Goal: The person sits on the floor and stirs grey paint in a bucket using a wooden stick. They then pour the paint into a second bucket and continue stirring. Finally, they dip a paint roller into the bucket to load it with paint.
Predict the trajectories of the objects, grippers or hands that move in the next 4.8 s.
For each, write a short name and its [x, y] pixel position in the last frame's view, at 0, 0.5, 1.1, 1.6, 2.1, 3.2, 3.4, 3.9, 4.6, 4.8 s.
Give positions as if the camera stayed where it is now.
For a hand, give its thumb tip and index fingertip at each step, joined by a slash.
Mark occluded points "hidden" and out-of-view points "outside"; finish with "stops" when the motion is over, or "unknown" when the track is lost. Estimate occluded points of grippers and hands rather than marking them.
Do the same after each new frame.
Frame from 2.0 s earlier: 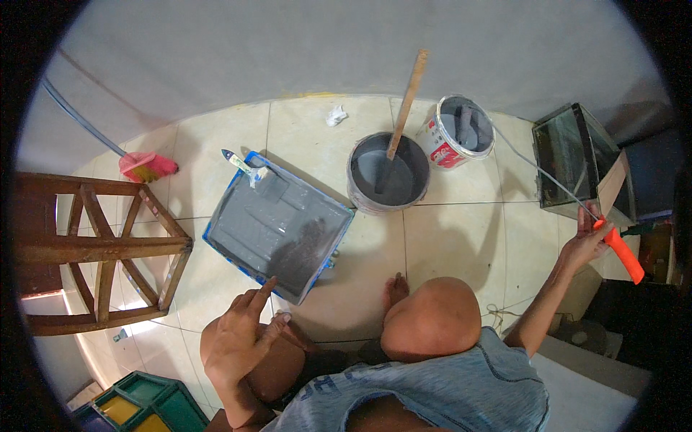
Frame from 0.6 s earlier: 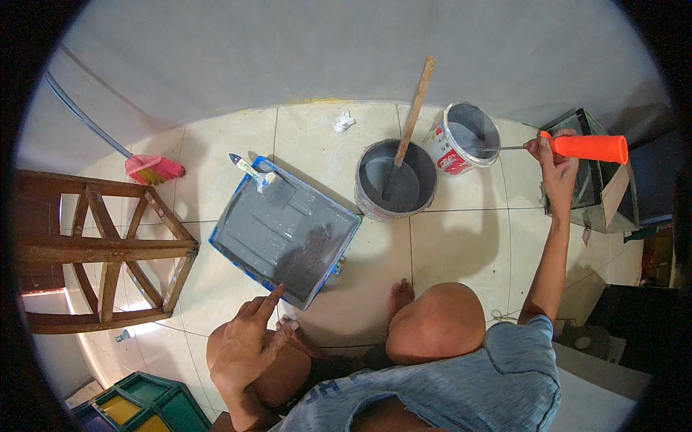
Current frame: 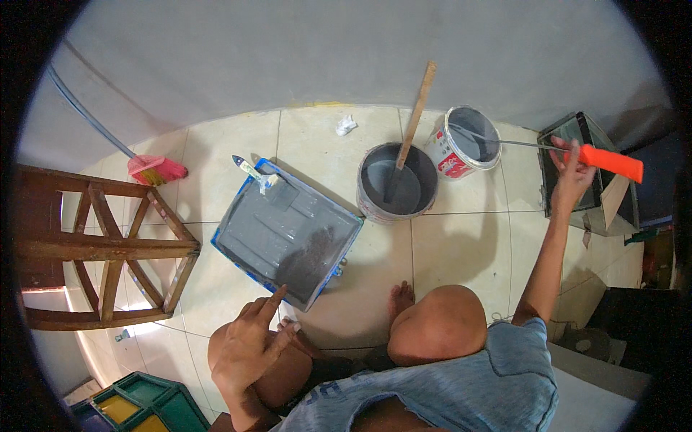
paint roller with orange handle: [541, 146] [568, 172] [555, 198] [550, 199] [535, 209] [522, 92] [551, 92] [562, 123] [524, 68] [509, 68]
left hand: [294, 330]/[277, 292] [299, 327]/[285, 289] [293, 325]/[283, 288] [296, 326]/[283, 292] [299, 319]/[281, 285] [296, 321]/[282, 288] [296, 321]/[283, 288] [293, 321]/[282, 287] [511, 40]/[499, 3] [519, 60]/[518, 46]
right hand: [573, 143]/[575, 144] [616, 191]/[612, 189] [607, 246]/[600, 241] [602, 252]/[593, 242] [586, 251]/[580, 246] [552, 60]/[551, 60] [594, 68]/[588, 62] [628, 109]/[626, 109] [556, 15]/[545, 11] [548, 10]/[535, 2]

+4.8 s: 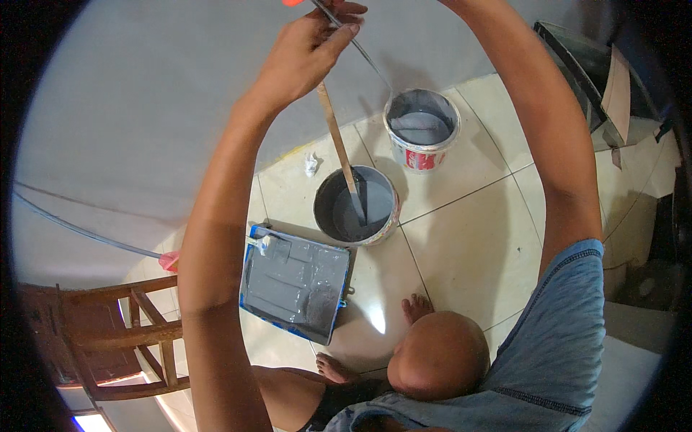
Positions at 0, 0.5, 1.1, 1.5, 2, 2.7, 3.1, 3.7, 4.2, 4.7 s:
paint roller with orange handle: [357, 46] [302, 72] [292, 140] [296, 150] [294, 153] [292, 153] stops
left hand: [353, 32]/[355, 13] [297, 59]/[304, 60] [251, 145]/[252, 138] [246, 160]/[248, 154] [243, 165]/[246, 158] [243, 165]/[247, 159] [242, 165]/[246, 159] [240, 167]/[244, 162] stops
right hand: outside [470, 87]/[466, 81] [432, 118]/[437, 106] [436, 120]/[441, 112] [439, 108]/[443, 104] [436, 110]/[437, 104] [436, 110]/[438, 104] [435, 115]/[437, 104] [435, 108]/[436, 103] [420, 117]/[427, 105]

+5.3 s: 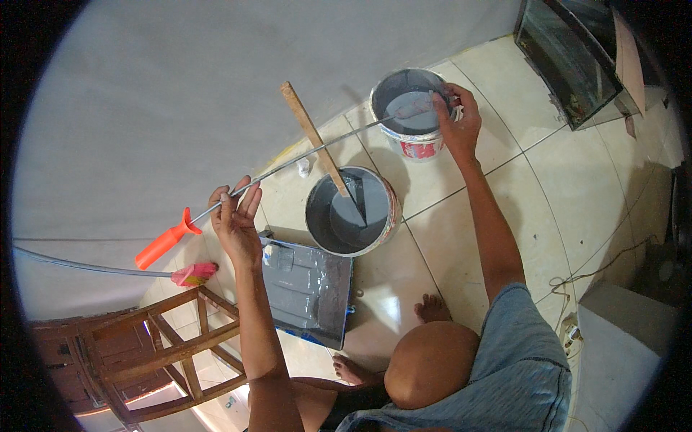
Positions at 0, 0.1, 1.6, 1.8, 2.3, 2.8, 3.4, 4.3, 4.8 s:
paint roller with orange handle: [272, 171] [273, 171] [284, 74] [338, 53] [295, 33] [268, 31] [255, 48] [286, 55] [262, 58]
left hand: [221, 194]/[227, 185] [221, 194]/[227, 187] [299, 67]/[309, 63] [357, 56]/[364, 54] [301, 19]/[310, 15] [272, 16]/[284, 10] [238, 33]/[251, 23] [307, 50]/[312, 45] [266, 46]/[279, 40]
right hand: [435, 98]/[446, 84] [433, 102]/[436, 90] [469, 82]/[468, 75] [468, 87]/[466, 82] [468, 93]/[466, 87] [429, 114]/[411, 109] [436, 89]/[429, 83] [410, 91]/[407, 77] [436, 66]/[409, 73]

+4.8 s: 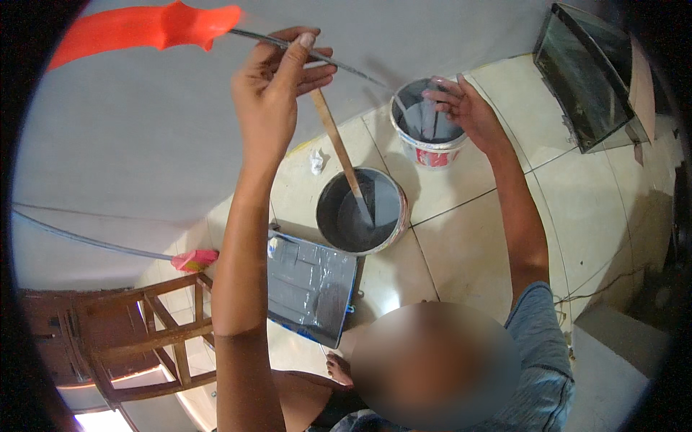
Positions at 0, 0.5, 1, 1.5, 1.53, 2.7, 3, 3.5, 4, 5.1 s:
paint roller with orange handle: [297, 49] [283, 74] [302, 57] [275, 84] [276, 75] [229, 146] [226, 159] [225, 164] [230, 159] [241, 173]
crumpled white tissue: [317, 161] [317, 161] hidden hidden hidden hidden hidden hidden [432, 275] [431, 272]
left hand: [304, 37]/[315, 33] [274, 61]/[285, 55] [314, 55]/[326, 55] [293, 81]/[307, 74] [293, 76]/[308, 69] [231, 132]/[239, 107] [226, 145]/[236, 121] [226, 151]/[236, 127] [239, 145]/[251, 123] [242, 165]/[252, 144]
right hand: [460, 77]/[432, 81] [467, 116]/[446, 115] [294, 171]/[300, 162] [291, 176]/[295, 170] [291, 173]/[295, 167] [434, 261]/[437, 277] [430, 264]/[435, 280] [427, 270]/[433, 281] [428, 272]/[431, 275] [427, 269]/[430, 272]

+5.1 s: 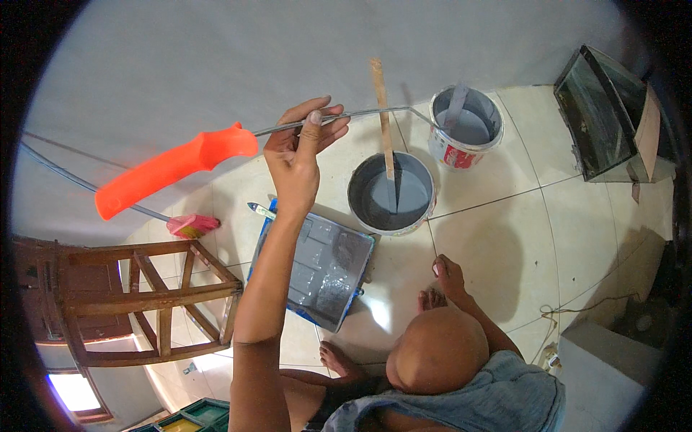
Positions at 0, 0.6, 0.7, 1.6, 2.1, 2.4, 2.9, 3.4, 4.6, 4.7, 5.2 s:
paint roller with orange handle: [308, 121] [302, 120] [299, 109] [160, 208] [186, 269] [207, 263] [251, 267] [261, 265] [274, 263] [270, 266] [270, 267]
wooden stirring stick: [385, 127] [385, 127] [385, 127] [385, 127] [385, 127] [385, 127] [385, 127] [385, 127] [386, 134] [378, 141] [414, 151]
crumpled white tissue: [437, 268] [433, 267] [432, 266] [452, 254] [439, 265] [437, 266] [437, 264] [447, 262] stops
left hand: [317, 111]/[323, 97] [315, 108]/[323, 95] [314, 97]/[324, 85] [98, 199]/[106, 180] [158, 253]/[162, 242] [175, 245]/[178, 236] [221, 248]/[226, 243] [225, 249]/[226, 244] [248, 250]/[237, 253] [247, 253]/[233, 253] [251, 261]/[239, 254]
right hand: [434, 264]/[436, 268] [431, 262]/[432, 266] [431, 261]/[432, 266] [455, 255]/[456, 245] [444, 264]/[448, 253] [443, 263]/[447, 253] [444, 262]/[447, 251] [451, 261]/[454, 246] [382, 136]/[392, 134] [387, 136]/[394, 135] [416, 152]/[419, 147]

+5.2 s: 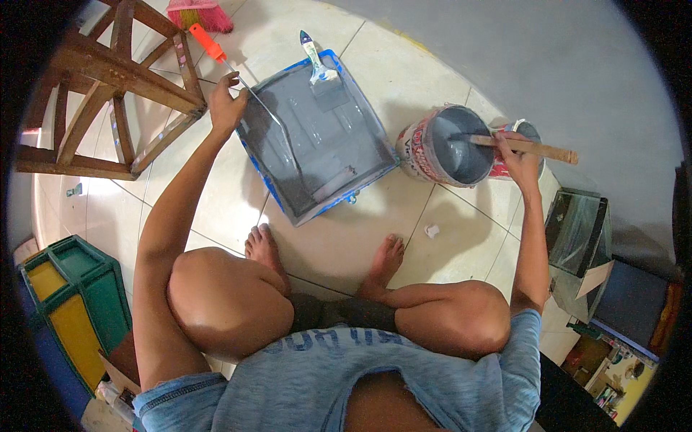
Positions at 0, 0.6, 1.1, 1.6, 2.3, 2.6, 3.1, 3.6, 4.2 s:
wooden stirring stick: [514, 146] [506, 160] [508, 166] [513, 167] [503, 162] [518, 163] [522, 164] [511, 161] [506, 152]
left hand: [243, 90]/[234, 73] [228, 101]/[222, 85] [215, 134]/[212, 110] [278, 241]/[298, 228] [295, 239]/[313, 223] [298, 241]/[316, 223] [301, 243]/[318, 223] [305, 246]/[320, 225] [302, 256]/[315, 232]
right hand: [497, 140]/[497, 138] [490, 150]/[485, 150] [491, 156]/[487, 157] [494, 160]/[490, 161] [489, 153]/[485, 152] [502, 156]/[497, 156] [508, 157]/[504, 156] [501, 150]/[499, 142] [484, 147]/[487, 141]

